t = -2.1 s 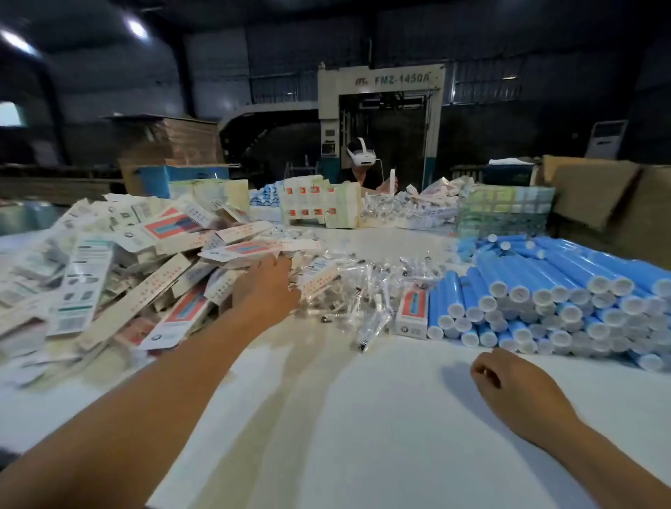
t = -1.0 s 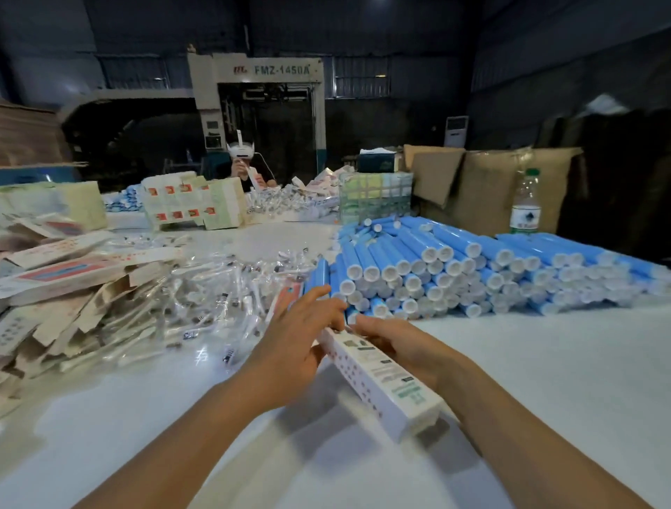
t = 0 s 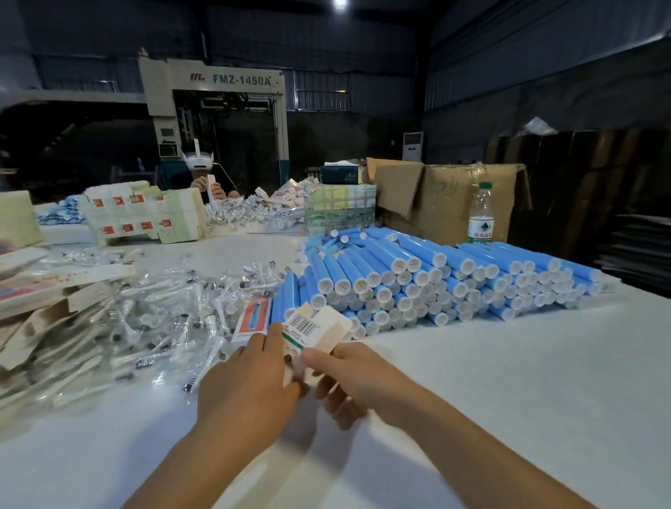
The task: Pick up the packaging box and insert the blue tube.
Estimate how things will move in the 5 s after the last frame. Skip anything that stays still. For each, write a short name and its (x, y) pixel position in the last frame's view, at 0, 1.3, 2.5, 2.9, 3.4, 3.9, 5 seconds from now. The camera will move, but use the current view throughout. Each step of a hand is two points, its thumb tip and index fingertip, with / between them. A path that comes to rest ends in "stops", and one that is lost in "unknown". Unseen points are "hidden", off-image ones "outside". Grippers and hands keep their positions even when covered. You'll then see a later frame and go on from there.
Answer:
white and red toothbrush box: (294, 357) (269, 394) (281, 380) (278, 390) (285, 399) (290, 406) (283, 380)
blue tube: hidden (303, 241) (367, 327) hidden hidden hidden hidden
brush head in transparent sleeve: (206, 365) (206, 365) (206, 365) (206, 365) (192, 373) (239, 283) hidden
left hand: (306, 366)/(280, 302) (304, 393)/(307, 323) (314, 374)/(299, 311) (311, 387)/(302, 322) unknown
right hand: (299, 355)/(306, 378) (309, 258)/(322, 256) (375, 309)/(402, 283) (382, 299)/(366, 312) (191, 363)/(169, 363) (229, 283)/(208, 240) (356, 318)/(343, 320)

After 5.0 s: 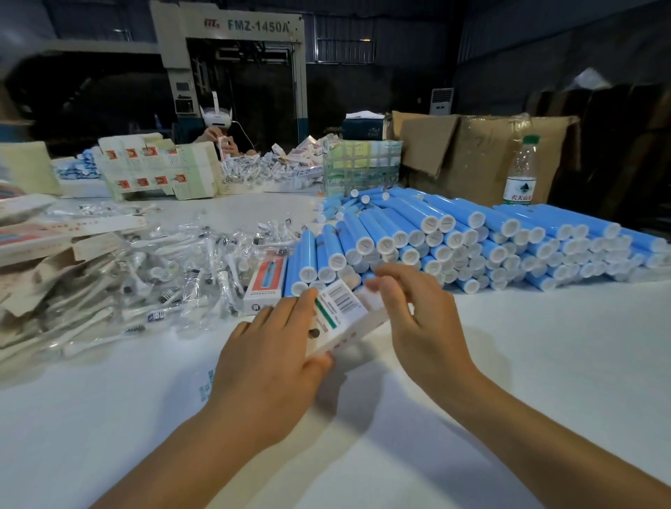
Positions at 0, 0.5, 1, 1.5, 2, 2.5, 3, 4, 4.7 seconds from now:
white and red toothbrush box: (297, 341) (288, 322) (288, 337) (292, 342) (288, 339) (291, 339) (292, 349) (282, 355) (283, 335)
left hand: (331, 335)/(313, 265) (324, 328)/(301, 251) (331, 335)/(312, 264) (327, 368)/(316, 305) (324, 373)/(311, 304) (343, 334)/(323, 262) (337, 382)/(317, 309) (353, 349)/(312, 305) (351, 346)/(313, 287)
right hand: (382, 277)/(366, 279) (374, 286)/(367, 273) (360, 300)/(349, 285) (359, 298)/(357, 264) (351, 299)/(343, 282) (355, 312)/(346, 290) (358, 308)/(345, 289) (357, 303)/(324, 308) (363, 300)/(341, 298)

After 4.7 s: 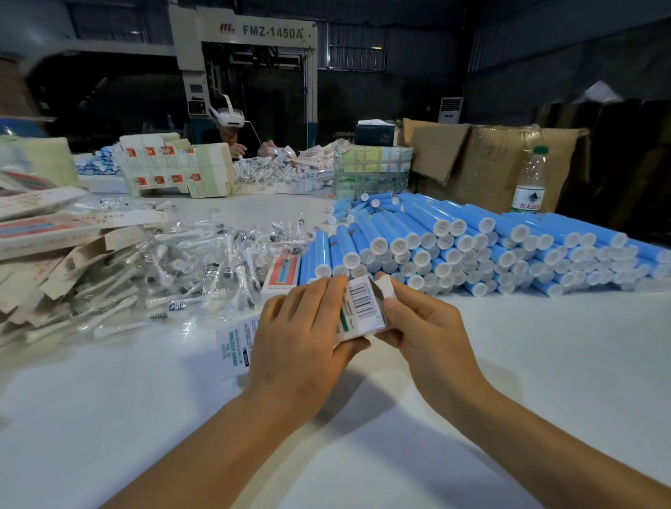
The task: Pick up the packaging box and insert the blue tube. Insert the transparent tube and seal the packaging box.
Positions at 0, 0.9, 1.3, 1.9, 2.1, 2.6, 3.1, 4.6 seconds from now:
white and red toothbrush box: (304, 325) (302, 359) (299, 357) (293, 362) (289, 359) (331, 342) (342, 357) outside
left hand: (367, 338)/(332, 282) (347, 353)/(326, 295) (346, 347)/(322, 293) (350, 344)/(320, 290) (354, 333)/(323, 277) (297, 243)/(332, 262) (289, 280)/(315, 285) (354, 349)/(360, 361)
right hand: (380, 295)/(362, 291) (376, 311)/(378, 320) (375, 306)/(375, 321) (371, 315)/(369, 328) (371, 312)/(365, 319) (359, 303)/(345, 291) (318, 357)/(338, 311) (444, 301)/(434, 305)

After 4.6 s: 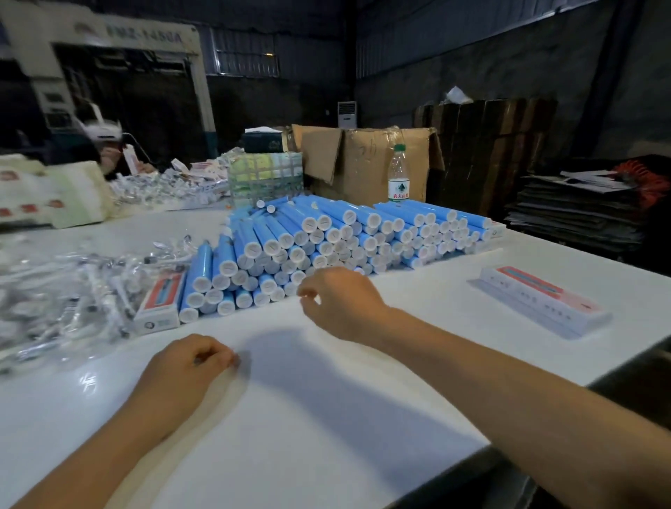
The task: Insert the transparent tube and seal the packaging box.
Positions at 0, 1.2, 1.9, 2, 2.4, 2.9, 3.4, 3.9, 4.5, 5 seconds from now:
white and red toothbrush box: hidden outside outside (34, 294) (196, 417) (200, 352) (176, 359) (174, 367) (172, 366) (188, 353)
blue tube: hidden hidden hidden hidden hidden hidden hidden hidden (217, 228) (311, 272)
left hand: (230, 352)/(236, 362) outside outside outside (226, 298)/(217, 310) (251, 332)/(218, 295) (213, 357)/(202, 298) (222, 362)/(212, 309) (219, 358)/(211, 306) (225, 345)/(208, 289)
right hand: (306, 289)/(302, 295) (264, 343)/(260, 355) (252, 336)/(250, 354) (254, 328)/(253, 345) (212, 320)/(214, 362) (228, 311)/(218, 320) (293, 274)/(291, 267) (236, 221)/(243, 227) (237, 234)/(238, 232) (286, 288)/(291, 285)

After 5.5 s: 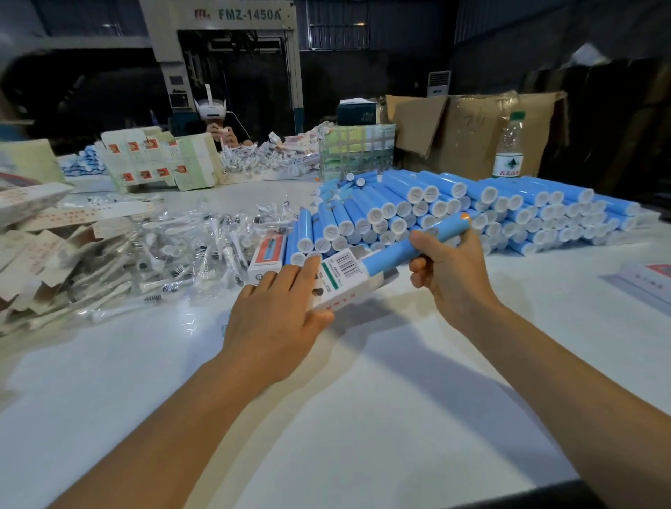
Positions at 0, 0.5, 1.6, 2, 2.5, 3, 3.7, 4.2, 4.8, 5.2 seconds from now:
white and red toothbrush box: (304, 295) (307, 297) hidden hidden (301, 305) (313, 307) (301, 291) (294, 296) (297, 304) (297, 302)
blue tube: (411, 246) (384, 264) hidden hidden hidden hidden hidden hidden hidden hidden
brush head in transparent sleeve: hidden hidden (217, 252) (222, 242) (405, 249) (376, 273) hidden hidden hidden hidden
right hand: (409, 234)/(433, 223) (411, 238)/(422, 238) (233, 250)/(229, 255) (231, 235)/(228, 225) (430, 234)/(435, 226) (375, 258)/(384, 267) (383, 253)/(380, 246) (365, 273)/(358, 255) (360, 275)/(350, 267) (363, 269)/(353, 278)

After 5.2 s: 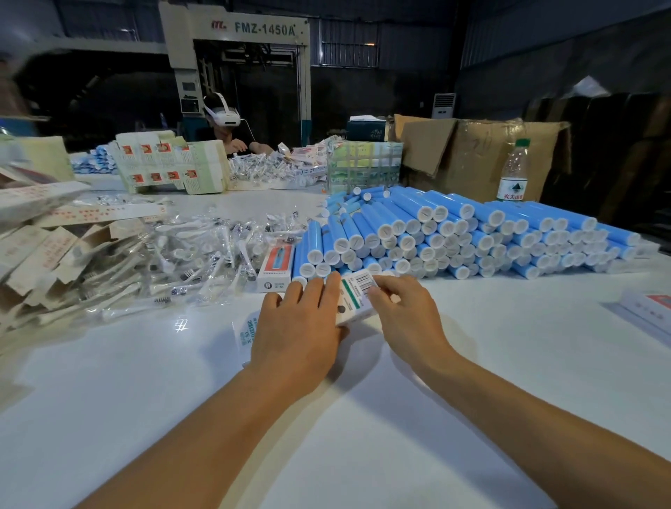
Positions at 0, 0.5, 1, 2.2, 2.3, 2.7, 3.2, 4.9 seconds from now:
white and red toothbrush box: (307, 313) (322, 307) (308, 316) (307, 311) (306, 311) (294, 312) (295, 316) (452, 253)
left hand: (349, 311)/(333, 256) (357, 308)/(340, 251) (362, 311)/(337, 260) (361, 320)/(327, 278) (361, 318)/(326, 276) (351, 310)/(320, 258) (353, 314)/(321, 264) unknown
right hand: (373, 283)/(363, 291) (369, 285)/(368, 281) (354, 286)/(350, 262) (375, 277)/(362, 256) (368, 281)/(368, 252) (361, 281)/(369, 287) (362, 290)/(367, 298) (474, 282)/(470, 235)

